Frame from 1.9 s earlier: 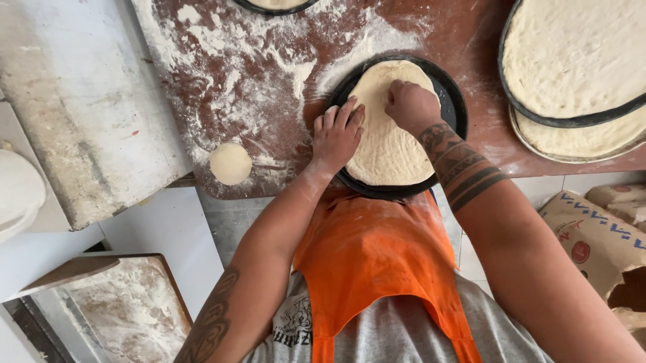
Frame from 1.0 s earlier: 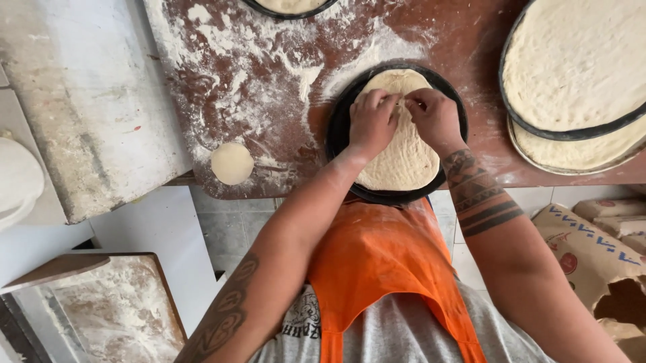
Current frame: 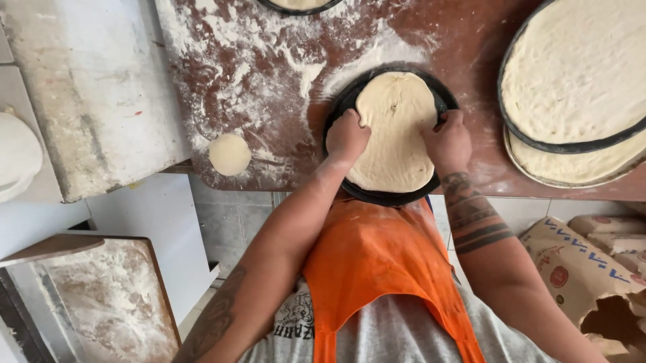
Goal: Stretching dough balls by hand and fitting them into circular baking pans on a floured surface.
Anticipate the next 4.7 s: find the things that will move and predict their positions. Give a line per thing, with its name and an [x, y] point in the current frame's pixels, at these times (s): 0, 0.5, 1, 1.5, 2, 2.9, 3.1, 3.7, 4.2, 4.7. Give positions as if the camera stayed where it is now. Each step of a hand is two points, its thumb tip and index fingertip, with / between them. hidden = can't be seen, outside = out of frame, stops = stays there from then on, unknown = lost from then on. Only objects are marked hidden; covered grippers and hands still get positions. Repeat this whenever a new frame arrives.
left hand: [368, 129]/[357, 122] [345, 120]/[337, 109] [381, 135]/[369, 103] [381, 115]/[383, 88] [366, 142]/[363, 106] [333, 186]/[339, 163] [332, 188]/[334, 167] [358, 208]/[368, 184] [380, 217]/[391, 194] [396, 207]/[406, 188]
right hand: [425, 125]/[446, 121] [451, 119]/[465, 114] [389, 136]/[412, 106] [371, 110]/[385, 80] [389, 129]/[410, 94] [332, 208]/[334, 177] [338, 206]/[344, 182] [359, 207]/[373, 191] [392, 185]/[412, 168] [414, 156]/[437, 134]

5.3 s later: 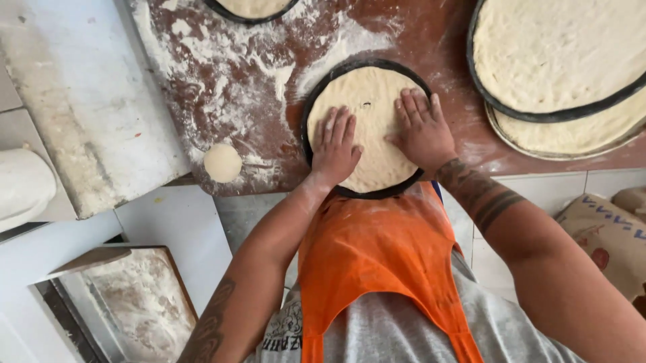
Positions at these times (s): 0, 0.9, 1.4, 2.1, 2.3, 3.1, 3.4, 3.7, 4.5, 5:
flattened pizza dough: [369, 129] [372, 129] [371, 131] [368, 137] [368, 133] [349, 134] [351, 134] [350, 137] [358, 135] [363, 131]
left hand: [360, 152]/[355, 119] [369, 133]/[363, 107] [356, 119]/[355, 102] [350, 140]/[340, 110] [346, 140]/[332, 113] [284, 172]/[288, 157] [289, 163]/[300, 153] [289, 167]/[300, 152] [320, 193]/[322, 182] [319, 192]/[325, 180]
right hand: [381, 138]/[397, 100] [362, 138]/[365, 105] [369, 126]/[373, 94] [370, 142]/[382, 105] [361, 132]/[379, 100] [295, 173]/[301, 145] [297, 190]/[303, 161] [299, 194]/[305, 168] [327, 210]/[340, 190] [358, 205]/[367, 191]

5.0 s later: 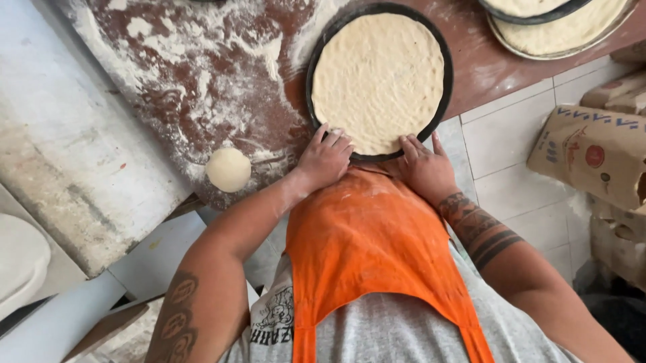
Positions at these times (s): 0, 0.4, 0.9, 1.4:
flattened pizza dough: [378, 84] [378, 83] [386, 91] outside
round black baking pan: [380, 83] [380, 83] [380, 94] outside
left hand: [348, 165]/[351, 150] [353, 158]/[352, 148] [353, 140]/[342, 155] [340, 51]/[340, 61]
right hand: [395, 163]/[400, 145] [411, 135]/[423, 112] [444, 91]/[452, 62] [546, 72]/[552, 49]

